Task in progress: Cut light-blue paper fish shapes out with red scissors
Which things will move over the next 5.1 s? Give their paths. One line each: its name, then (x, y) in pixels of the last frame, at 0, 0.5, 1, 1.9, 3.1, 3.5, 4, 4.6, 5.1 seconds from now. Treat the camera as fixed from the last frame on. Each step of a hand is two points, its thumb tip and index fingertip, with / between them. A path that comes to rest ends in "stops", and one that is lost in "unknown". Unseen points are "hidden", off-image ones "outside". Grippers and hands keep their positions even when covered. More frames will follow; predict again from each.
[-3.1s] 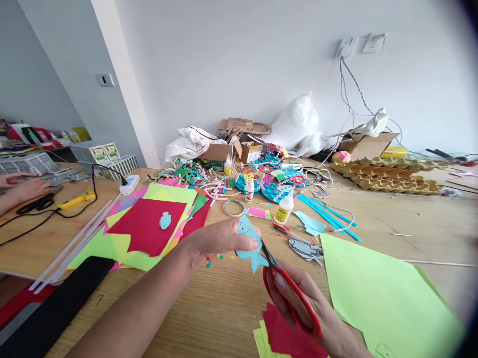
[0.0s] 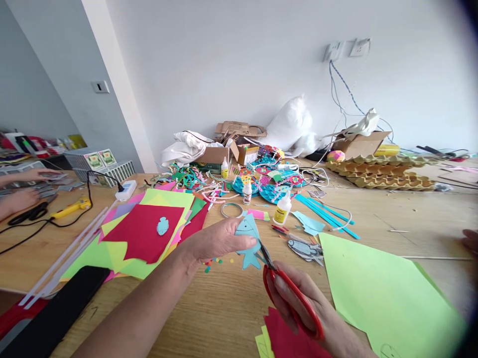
light-blue paper fish: (249, 241) (249, 238) (252, 245) (251, 245) (253, 248) (255, 251) stops
left hand: (262, 244)/(244, 243) (260, 236)/(247, 239) (262, 239)/(250, 243) (261, 239)/(248, 242) (263, 237)/(255, 243) (263, 238)/(254, 245) (264, 239)/(260, 245) (265, 238)/(255, 245) (265, 238)/(255, 245)
right hand: (275, 278)/(279, 300) (277, 278)/(279, 297) (267, 271)/(273, 295) (264, 269)/(276, 294) (268, 268)/(280, 295) (265, 266)/(277, 292) stops

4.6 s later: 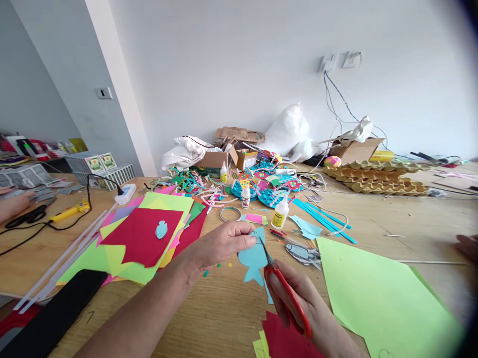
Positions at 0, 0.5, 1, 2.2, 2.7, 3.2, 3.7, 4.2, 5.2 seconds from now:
red-handled scissors: (281, 281) (281, 282) (281, 282) (282, 284) (279, 286) (278, 288) (279, 290) stops
light-blue paper fish: (253, 257) (251, 257) (253, 260) (253, 264) (248, 266) (244, 270) (241, 272) (238, 271) (234, 272)
left hand: (262, 240)/(252, 248) (262, 241)/(252, 248) (263, 242)/(251, 250) (266, 247)/(251, 254) (261, 249)/(251, 258) (259, 256)/(248, 262) (257, 260)/(249, 266) (253, 260)/(246, 265) (249, 263)/(244, 270)
right hand: (264, 268)/(272, 294) (263, 268)/(276, 294) (264, 268)/(273, 294) (265, 268)/(275, 295) (263, 271)/(275, 300) (259, 275)/(273, 301) (257, 277)/(276, 303) stops

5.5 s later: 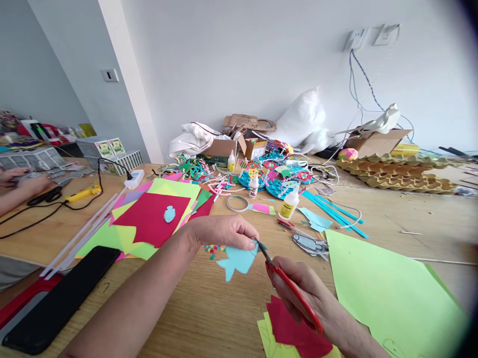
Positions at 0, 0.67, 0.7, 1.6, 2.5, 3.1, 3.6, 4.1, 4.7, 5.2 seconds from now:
red-handled scissors: (285, 279) (287, 285) (289, 285) (271, 252) (321, 217) (312, 233) (289, 239) (304, 242) (296, 247) (309, 246)
light-blue paper fish: (240, 258) (232, 263) (231, 263) (243, 294) (242, 297) (246, 262) (259, 260) (264, 238) (256, 238) (260, 230)
left hand: (256, 252)/(246, 254) (248, 264)/(232, 256) (248, 264)/(232, 257) (242, 290)/(244, 290) (241, 293)/(243, 289) (251, 256)/(251, 246) (262, 249)/(262, 239) (277, 260)/(270, 253) (268, 245)/(257, 256) (273, 238)/(261, 250)
right hand: (266, 266)/(283, 292) (265, 279)/(288, 297) (265, 278)/(288, 297) (276, 257)/(266, 249) (317, 221)/(317, 217) (291, 234)/(299, 237) (269, 250)/(279, 244) (280, 237)/(290, 238) (271, 247)/(279, 248) (283, 243)/(290, 243)

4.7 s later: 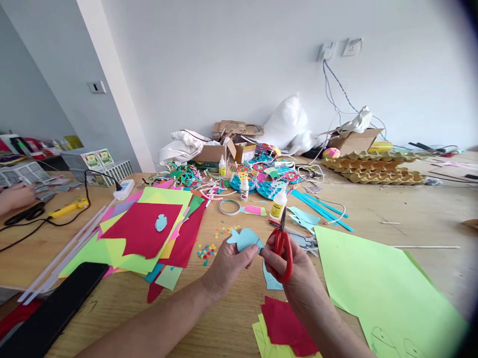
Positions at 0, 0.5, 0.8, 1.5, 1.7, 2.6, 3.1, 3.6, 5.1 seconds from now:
red-handled scissors: (282, 245) (294, 243) (291, 245) (271, 270) (272, 272) stops
light-blue paper fish: (246, 240) (248, 231) (249, 239) (235, 222) (238, 226) (239, 228) stops
left hand: (257, 245)/(247, 258) (261, 237)/(250, 251) (263, 243)/(252, 256) (252, 228)/(251, 230) (255, 233)/(255, 235) (258, 236)/(258, 240) (257, 236)/(259, 239) (257, 235)/(259, 241) (255, 233)/(258, 237)
right hand: (259, 246)/(268, 247) (269, 242)/(276, 241) (267, 244)/(276, 246) (255, 255)/(263, 280) (256, 256)/(264, 279) (256, 253)/(260, 276) (258, 257)/(267, 280) stops

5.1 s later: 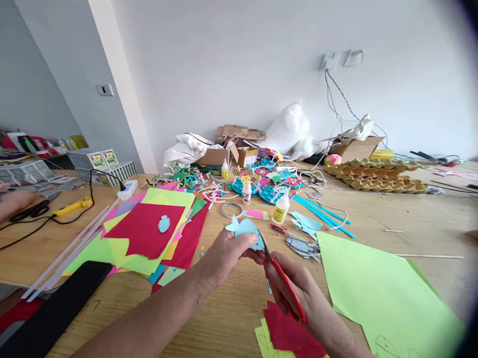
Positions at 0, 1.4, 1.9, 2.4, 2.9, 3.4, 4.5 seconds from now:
light-blue paper fish: (246, 233) (247, 235) (249, 237) (249, 237) (250, 237) (252, 240) (254, 243)
right hand: (260, 259)/(274, 283) (261, 260)/(272, 284) (260, 262)/(267, 283) (261, 260)/(263, 279) (260, 260)/(270, 282) (260, 261)/(262, 276) (262, 260)/(273, 283)

